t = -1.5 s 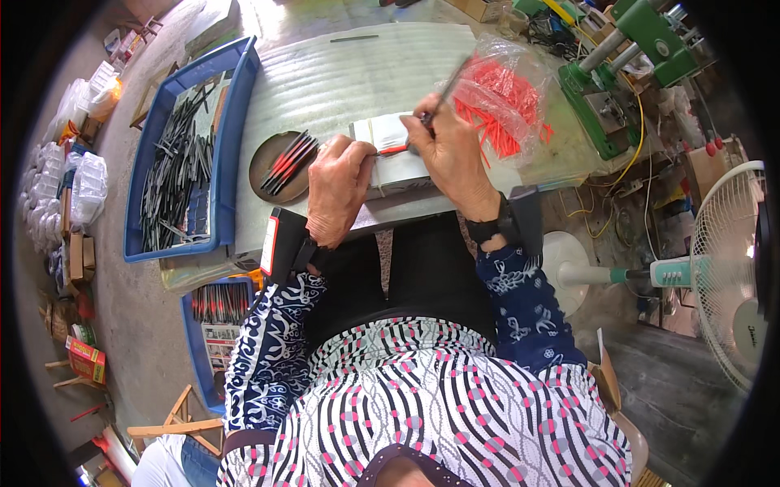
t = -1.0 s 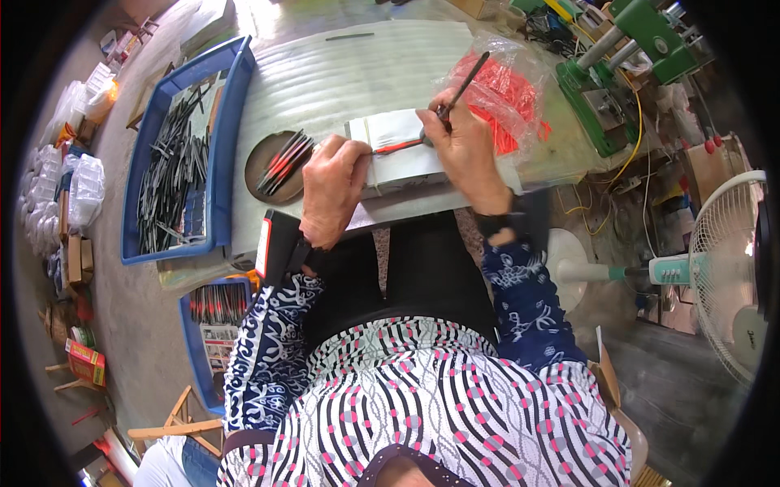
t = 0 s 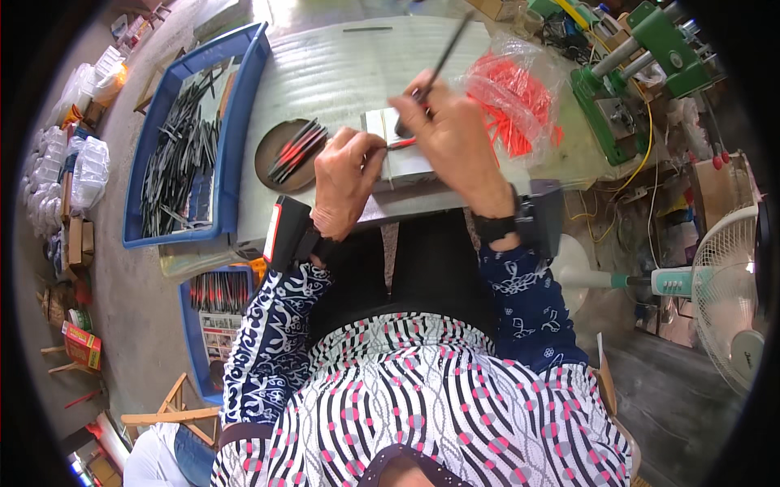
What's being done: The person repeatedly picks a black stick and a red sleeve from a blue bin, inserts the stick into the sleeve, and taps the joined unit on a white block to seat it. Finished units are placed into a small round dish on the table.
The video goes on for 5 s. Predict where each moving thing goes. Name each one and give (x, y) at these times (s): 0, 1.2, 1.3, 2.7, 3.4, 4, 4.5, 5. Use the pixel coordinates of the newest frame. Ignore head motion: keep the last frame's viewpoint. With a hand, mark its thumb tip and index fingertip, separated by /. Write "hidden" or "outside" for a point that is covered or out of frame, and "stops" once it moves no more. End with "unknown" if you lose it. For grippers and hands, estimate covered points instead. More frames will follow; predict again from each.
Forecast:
screwdriver-like tool with dark grey handle: (429, 85) (484, 124) (484, 124) (486, 126) (492, 111) (481, 124) (438, 126) (395, 134)
black stick with red sleeve: (402, 144) (292, 151) (291, 153) hidden hidden hidden hidden hidden
black stick: hidden hidden hidden (194, 192) (361, 140) (414, 140) (410, 142) (402, 144)
red plastic sleeve: hidden hidden hidden hidden hidden hidden (451, 137) (401, 144)
left hand: (382, 151)/(380, 145) (269, 172)/(269, 161) (267, 174)/(267, 163) (205, 188)/(201, 181) (354, 159)/(339, 155) (377, 150)/(387, 143) (383, 149)/(381, 143) (384, 147)/(385, 137)
right hand: (389, 103)/(411, 95) (445, 125)/(451, 130) (446, 125)/(451, 128) (451, 124)/(451, 128) (496, 130)/(497, 125) (485, 139)/(492, 138) (453, 144)/(453, 132) (421, 140)/(419, 139)

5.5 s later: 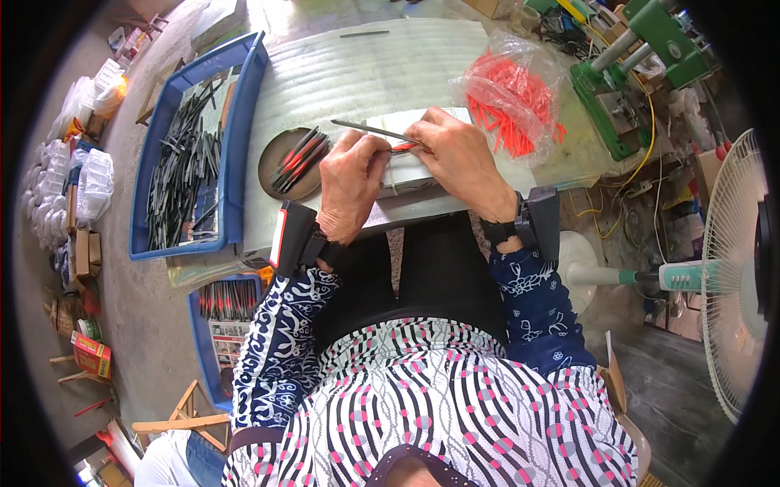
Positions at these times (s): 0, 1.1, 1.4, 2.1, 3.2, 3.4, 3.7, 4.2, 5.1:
screwdriver-like tool with dark grey handle: (397, 136) (477, 105) (470, 102) (408, 110) (473, 122) (474, 125) (479, 124) (480, 125) (506, 126)
black stick: (405, 147) (415, 145) (415, 146) (394, 151) (293, 162) (301, 156) (302, 160) hidden hidden
red plastic sleeve: (403, 147) (408, 147) (409, 147) (393, 151) (295, 160) (298, 159) (298, 163) hidden hidden
black stick: hidden hidden hidden hidden (207, 215) (207, 215) (207, 215) (217, 207) (261, 137)
left hand: (387, 151)/(386, 144) (386, 154)/(384, 149) (383, 154)/(384, 145) (384, 154)/(382, 149) (274, 179)/(274, 175) (278, 174)/(278, 171) (276, 181)/(275, 170) (202, 216)/(202, 213) (243, 164)/(247, 152)
right hand: (415, 141)/(417, 137) (439, 98)/(455, 94) (436, 117)/(453, 109) (372, 127)/(396, 115) (433, 123)/(439, 133) (435, 123)/(442, 132) (443, 123)/(444, 131) (448, 121)/(447, 131) (513, 146)/(514, 142)

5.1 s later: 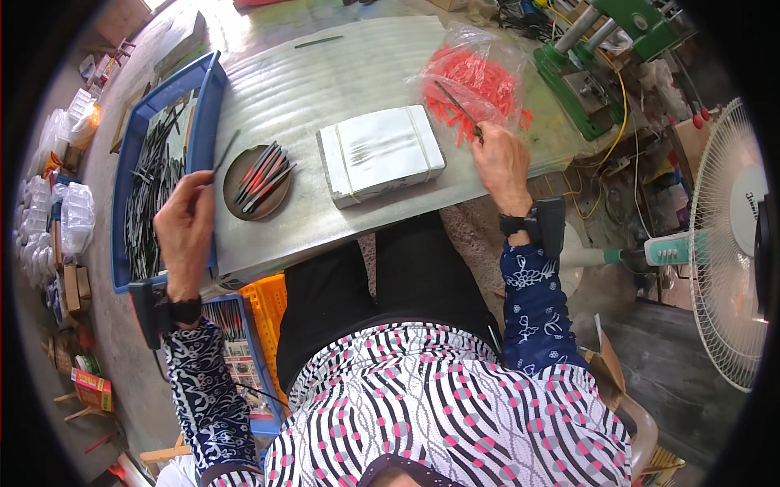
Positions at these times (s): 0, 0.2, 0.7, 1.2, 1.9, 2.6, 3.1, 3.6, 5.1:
screwdriver-like tool with dark grey handle: (468, 118) (462, 119) (450, 118) (449, 122) (476, 140) (356, 144) (356, 142) (354, 137) (371, 138)
black stick: (221, 161) (293, 148) (361, 151) (364, 152) (373, 149) (361, 152) stops
red plastic sleeve: hidden hidden hidden hidden (474, 155) (361, 152) stops
left hand: (208, 189)/(210, 176) (275, 170)/(277, 161) (333, 166)/(336, 151) (333, 164)/(333, 154) (344, 163)/(341, 158) stops
right hand: (477, 137)/(478, 133) (470, 133)/(472, 129) (456, 130)/(462, 134) (461, 135)/(464, 136) (482, 154)/(485, 154) (382, 146)/(373, 140) (379, 143)/(375, 143) (374, 145)/(374, 144) (376, 143)/(378, 134)

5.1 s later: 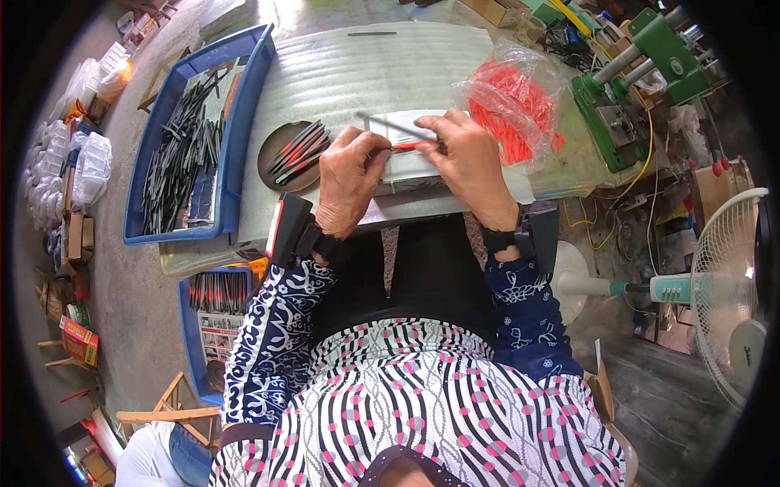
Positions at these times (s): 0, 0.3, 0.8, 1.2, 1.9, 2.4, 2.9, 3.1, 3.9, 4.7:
screwdriver-like tool with dark grey handle: (417, 134) (485, 124) (447, 109) (475, 116) (497, 89) (443, 102) (483, 129) (481, 128) (490, 133) (492, 138)
black stick: (409, 146) (418, 145) (411, 147) (416, 146) (415, 147) (406, 148) (347, 136) (297, 164) hidden hidden
red plastic sleeve: (406, 146) (414, 145) (407, 147) (410, 147) (409, 148) (403, 148) (346, 136) (297, 164) hidden hidden
left hand: (387, 150)/(385, 143) (386, 150)/(386, 143) (387, 152)/(386, 146) (385, 156)/(385, 149) (384, 152)/(382, 145) (383, 152)/(380, 147) (314, 153)/(314, 150) (275, 175)/(275, 172) (207, 168)/(208, 161) (215, 162)/(212, 165)
right hand: (421, 139)/(423, 131) (440, 122)/(462, 119) (415, 122)/(433, 123) (436, 105)/(453, 107) (408, 93)/(423, 93) (395, 97)/(413, 96) (439, 126)/(447, 135) (442, 124)/(447, 133) (457, 125)/(457, 136) (461, 129)/(458, 139)

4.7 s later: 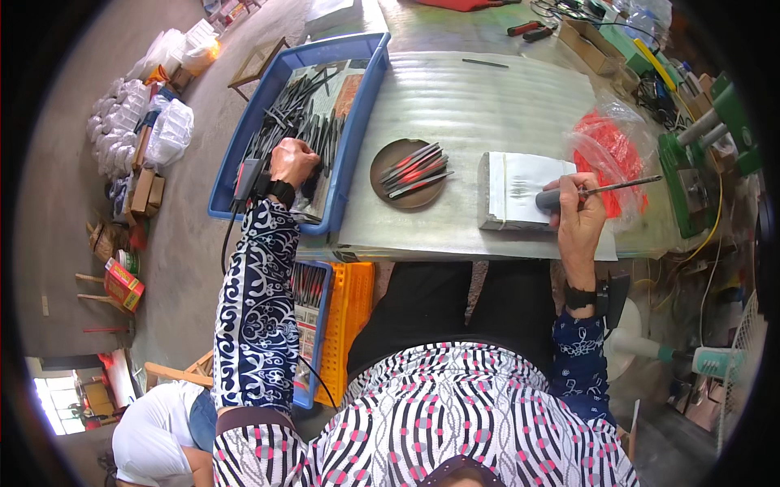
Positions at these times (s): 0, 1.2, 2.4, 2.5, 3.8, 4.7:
screwdriver-like tool with dark grey handle: (590, 192) (585, 175) (585, 186) (580, 183) (507, 177) (509, 171)
black stick: hidden (514, 176) (522, 189) (522, 189) (511, 190) (511, 189)
red plastic sleeve: hidden hidden (557, 201) (554, 203) (510, 188) (508, 188)
left hand: (316, 156)/(311, 159) (490, 192)/(493, 177) (494, 190)/(493, 184) stops
right hand: (565, 178)/(561, 187) (586, 191)/(592, 194) (567, 202)/(560, 191) (564, 202)/(558, 191) (527, 187)/(524, 190) (520, 187)/(521, 185)

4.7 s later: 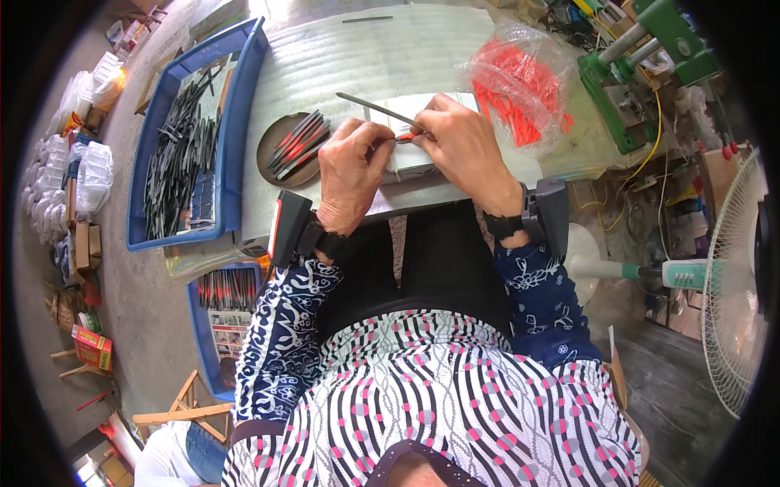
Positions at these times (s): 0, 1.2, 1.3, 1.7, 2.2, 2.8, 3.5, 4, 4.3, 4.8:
screwdriver-like tool with dark grey handle: (402, 119) (572, 89) (484, 103) (492, 89) (420, 85) (481, 94) (479, 92) (472, 106) (482, 110) (491, 112)
black stick: (407, 138) (424, 135) (423, 135) (423, 136) (405, 140) (417, 137) (412, 136) (297, 145) (295, 143) hidden
red plastic sleeve: (405, 138) (415, 137) (414, 137) (415, 137) (403, 140) (415, 137) (408, 137) (297, 145) (293, 145) hidden
left hand: (389, 140)/(389, 133) (389, 142)/(387, 136) (390, 144)/(389, 137) (387, 144)/(386, 136) (391, 144)/(389, 140) (389, 143)/(386, 136) (376, 142)/(374, 138) (277, 166)/(276, 162) (275, 165)/(273, 156) (206, 157)/(204, 153)
right hand: (418, 133)/(419, 130) (482, 72)/(490, 70) (441, 93)/(457, 86) (446, 90)/(457, 91) (386, 102)/(405, 96) (436, 102)/(448, 106) (444, 99)/(454, 100) (435, 112)/(446, 113) (441, 113)/(450, 113) (451, 113)/(460, 117)

